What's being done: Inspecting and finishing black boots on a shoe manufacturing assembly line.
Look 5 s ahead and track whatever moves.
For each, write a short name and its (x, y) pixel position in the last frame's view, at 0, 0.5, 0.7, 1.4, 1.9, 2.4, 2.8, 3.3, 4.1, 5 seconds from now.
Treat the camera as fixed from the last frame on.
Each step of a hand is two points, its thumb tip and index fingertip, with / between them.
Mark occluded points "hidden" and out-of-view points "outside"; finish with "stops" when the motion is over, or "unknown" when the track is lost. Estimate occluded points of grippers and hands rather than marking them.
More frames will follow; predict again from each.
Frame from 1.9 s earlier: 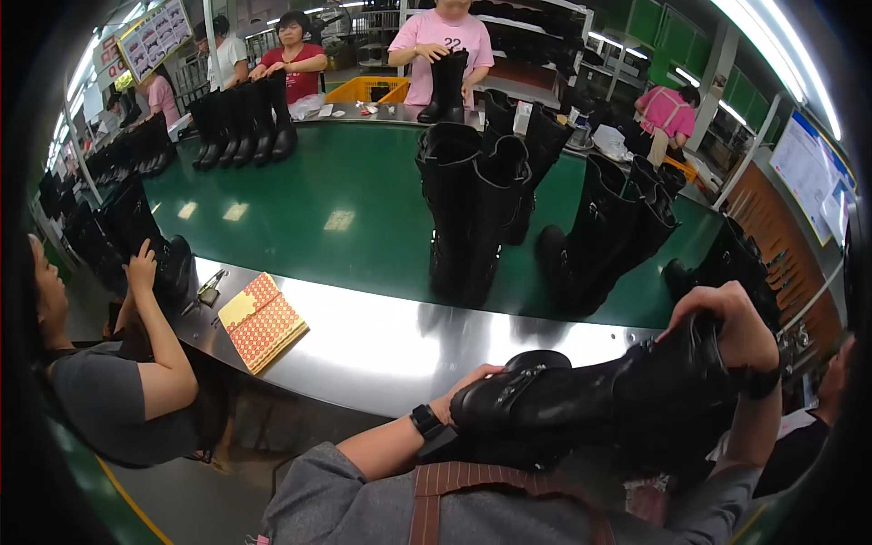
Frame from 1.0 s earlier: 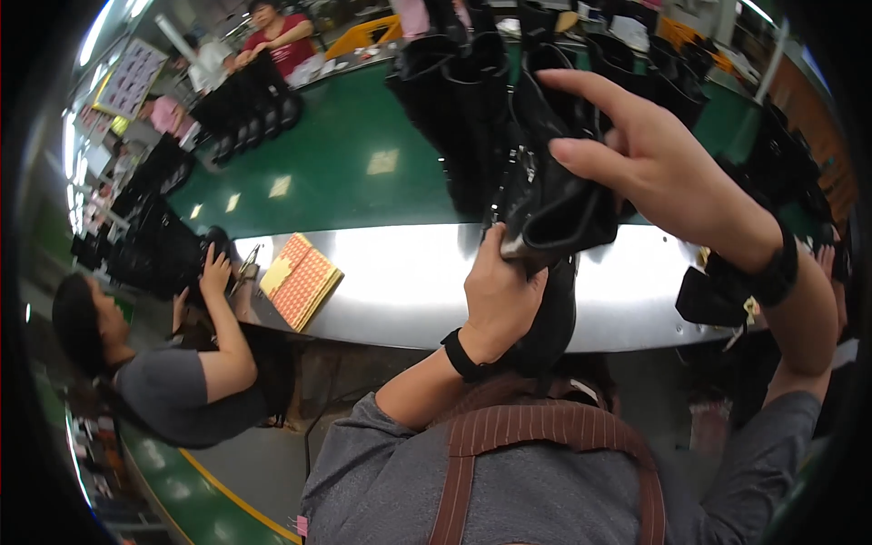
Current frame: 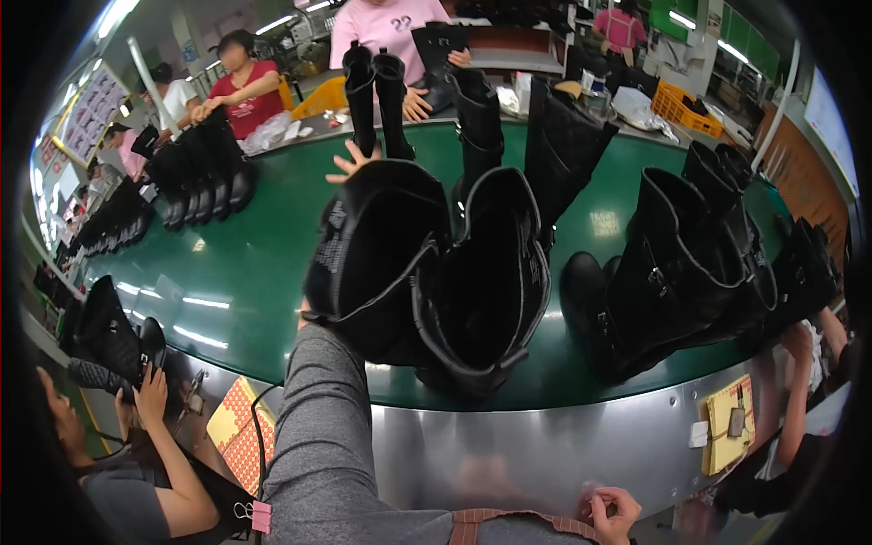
pair of tall black boots: (376, 106) (376, 106) (376, 106) (376, 106) (376, 106) (376, 106) (368, 157) (384, 151) (373, 165) (373, 165)
pair of black buckled boots: (436, 279) (436, 279) (436, 279) (426, 274) (293, 250) (125, 359) stops
black quilted boot: (478, 125) (478, 125) (478, 125) (478, 125) (478, 125) (478, 125) (478, 125) (478, 125) (478, 125) outside
black quilted boot: (559, 150) (559, 150) (559, 150) (559, 150) (559, 150) (559, 150) (559, 150) (559, 150) (559, 150) outside
left hand: (391, 158)/(371, 152) (363, 247)/(352, 234) (354, 234)/(347, 220) (466, 318)/(396, 306) (283, 285)/(242, 286) (423, 364)/(393, 352) (401, 225)/(370, 221) (413, 201)/(392, 194) (528, 225)/(474, 186) outside/(557, 511)
right hand: (595, 497)/(599, 489) (589, 499)/(593, 498) (587, 496)/(590, 497) (585, 495)/(587, 495) (583, 497)/(587, 498) (584, 497)/(587, 498) (583, 496)/(588, 493) (575, 508)/(586, 493) (580, 499)/(589, 500) outside/(560, 500)

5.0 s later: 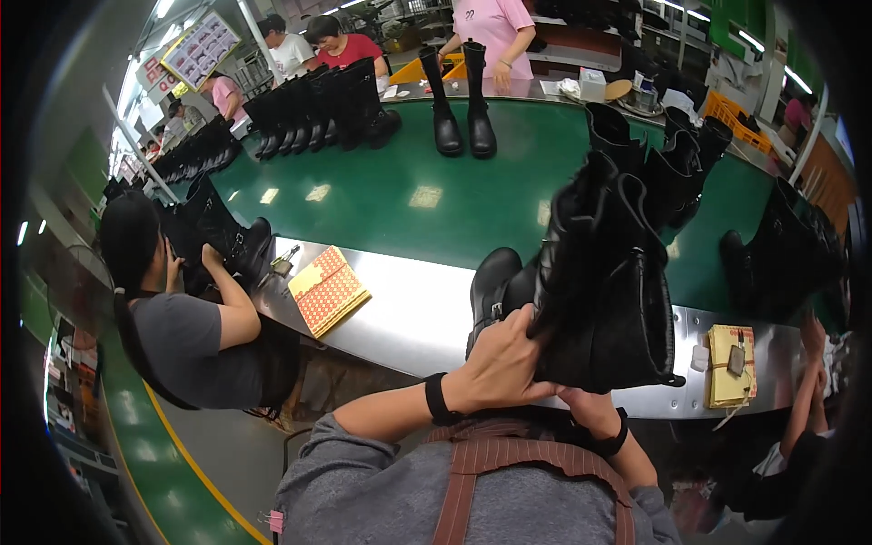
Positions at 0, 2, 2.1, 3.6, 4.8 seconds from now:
black quilted boot: (552, 266) (512, 249) (515, 249) (534, 262) (534, 262)
black quilted boot: (613, 307) (734, 305) (734, 305) (751, 350) (731, 351)
left hand: (563, 372)/(557, 305) (473, 184)/(489, 170) (481, 185)/(495, 171) (727, 360)/(787, 326) (480, 401)/(474, 380)
right hand: (537, 389)/(563, 326) (512, 286)/(522, 227) (513, 290)/(524, 231) (774, 276)/(761, 290) (661, 431)/(678, 390)

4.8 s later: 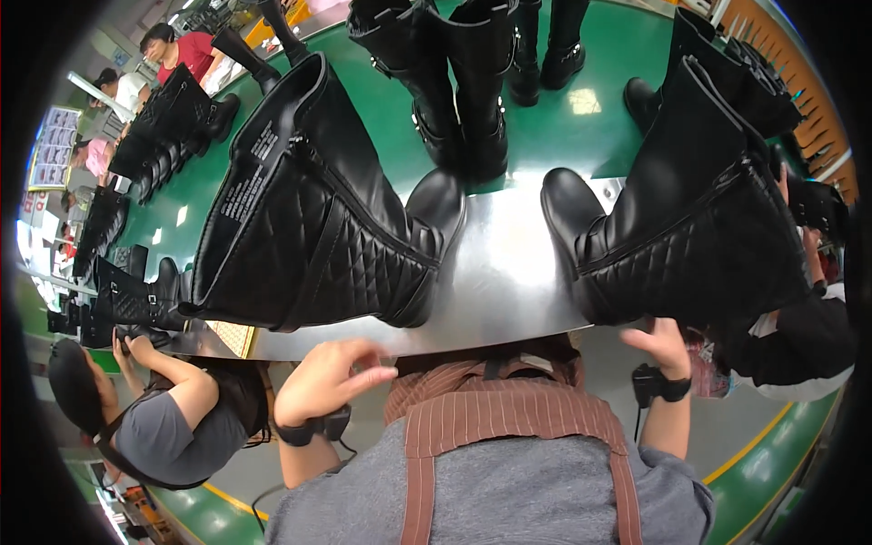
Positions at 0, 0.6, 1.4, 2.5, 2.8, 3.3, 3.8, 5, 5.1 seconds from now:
black quilted boot: (327, 225) (328, 266) (337, 278) (332, 278) (381, 286) (361, 304) stops
black quilted boot: (688, 225) (618, 256) (600, 252) (577, 234) (556, 242) (547, 243) stops
small tan cleaning block: hidden hidden hidden hidden (701, 232) (694, 218) (518, 269) (496, 280) (504, 285)
left hand: (392, 371)/(381, 348) (429, 321)/(424, 289) (413, 321)/(430, 280) (413, 312)/(414, 284) (412, 313)/(436, 300) (409, 319)/(440, 358) (504, 332)/(481, 235) (509, 319)/(482, 237) (509, 319)/(482, 237)
right hand: (624, 337)/(632, 280) (565, 318)/(567, 283) (562, 323)/(526, 297) (548, 288)/(520, 281) (533, 298)/(512, 311) (683, 217)/(706, 211) (518, 269)/(538, 253) (508, 279)/(517, 264) (510, 283)/(518, 267)

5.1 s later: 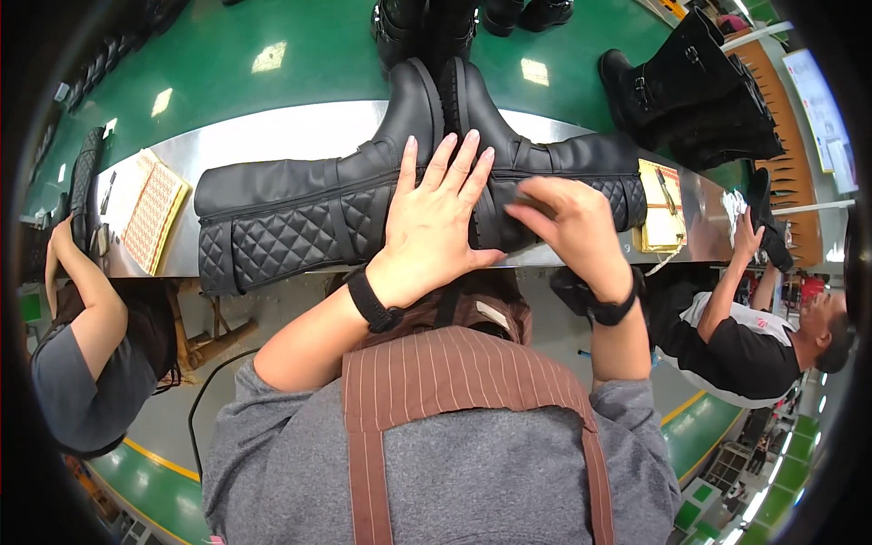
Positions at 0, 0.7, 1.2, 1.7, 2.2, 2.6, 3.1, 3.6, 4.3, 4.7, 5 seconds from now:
small tan cleaning block: (526, 206) (518, 192) (548, 229) (556, 232) (525, 217) (532, 212) (540, 223) (562, 245) (535, 224) stops
right hand: (513, 208)/(526, 193) (505, 195)/(523, 179) (530, 223)/(556, 227) (536, 228)/(552, 234) (513, 211)/(528, 221) (518, 207)/(536, 219) (513, 218)/(537, 221) (537, 250)/(560, 250) (514, 228)/(535, 231) (508, 218)/(532, 230) (508, 222)/(535, 238)

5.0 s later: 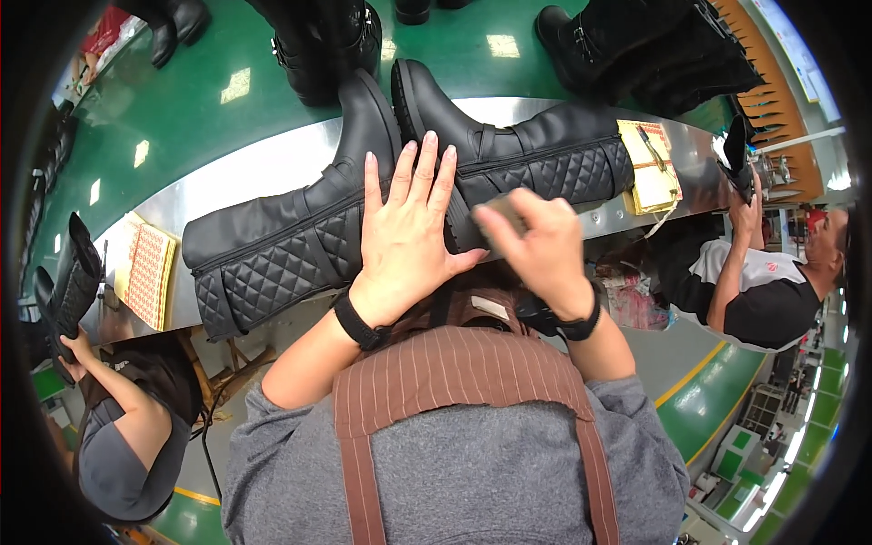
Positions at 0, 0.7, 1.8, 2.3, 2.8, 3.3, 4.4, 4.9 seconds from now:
black quilted boot: (293, 240) (293, 240) (197, 233) (269, 177) (298, 240) (335, 106) (413, 43) (414, 23)
black quilted boot: (510, 158) (510, 158) (612, 146) (532, 111) (397, 222) (510, 84) (563, 72) (545, 48)
small tan cleaning block: (500, 221) (659, 150) hidden hidden (655, 165) stops
left hand: (474, 249)/(454, 150) (472, 249)/(450, 150) (328, 248)/(326, 236) (311, 258)/(313, 233) (376, 226)/(390, 185) (346, 151)/(421, 137) (343, 181)/(394, 151) (350, 187)/(392, 161)
right hand: (485, 216)/(516, 226) (663, 142)/(668, 150) (539, 213)/(539, 207) (477, 184)/(480, 155) (491, 164)/(512, 114) (558, 146)/(498, 139) (594, 199)/(550, 172) (570, 193)/(527, 171)

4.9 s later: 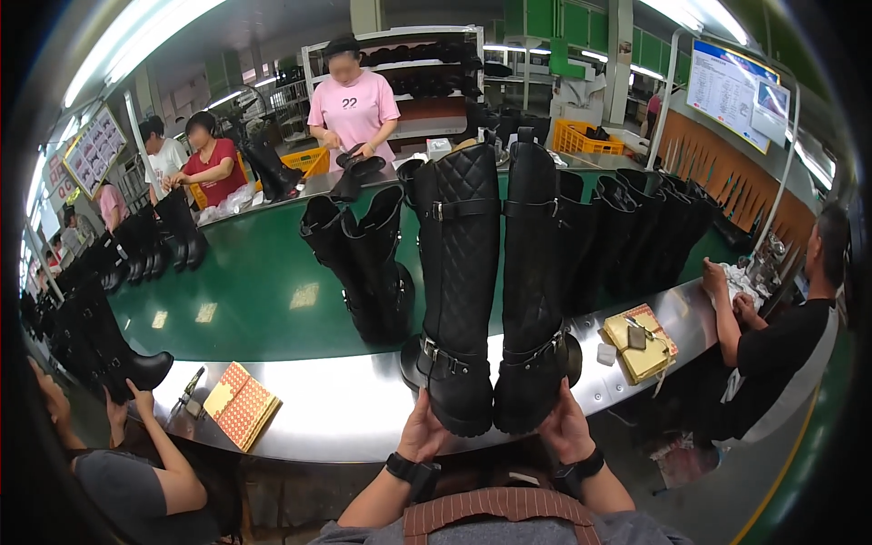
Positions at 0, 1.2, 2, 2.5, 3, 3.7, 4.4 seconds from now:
black quilted boot: (456, 286) (557, 315) (496, 306) (507, 312) (502, 301) (375, 256) (352, 202)
black quilted boot: (534, 289) (576, 349) (527, 345) (535, 351) (523, 341) (341, 259) (331, 210)
pair of black buckled boots: (365, 266) (365, 266) (365, 266) (339, 262) (255, 282) stops
left hand: (421, 389)/(448, 376) (456, 383)/(430, 309) (456, 342)/(424, 311) (349, 276)/(342, 283) (276, 297)/(263, 301) (303, 343)/(305, 341) (317, 352)/(323, 352)
right hand: (564, 379)/(535, 374) (536, 380)/(534, 348) (597, 322)/(596, 288) (602, 341)/(591, 310) (585, 318)/(580, 295) (348, 181)/(369, 164) (334, 177)/(333, 151)

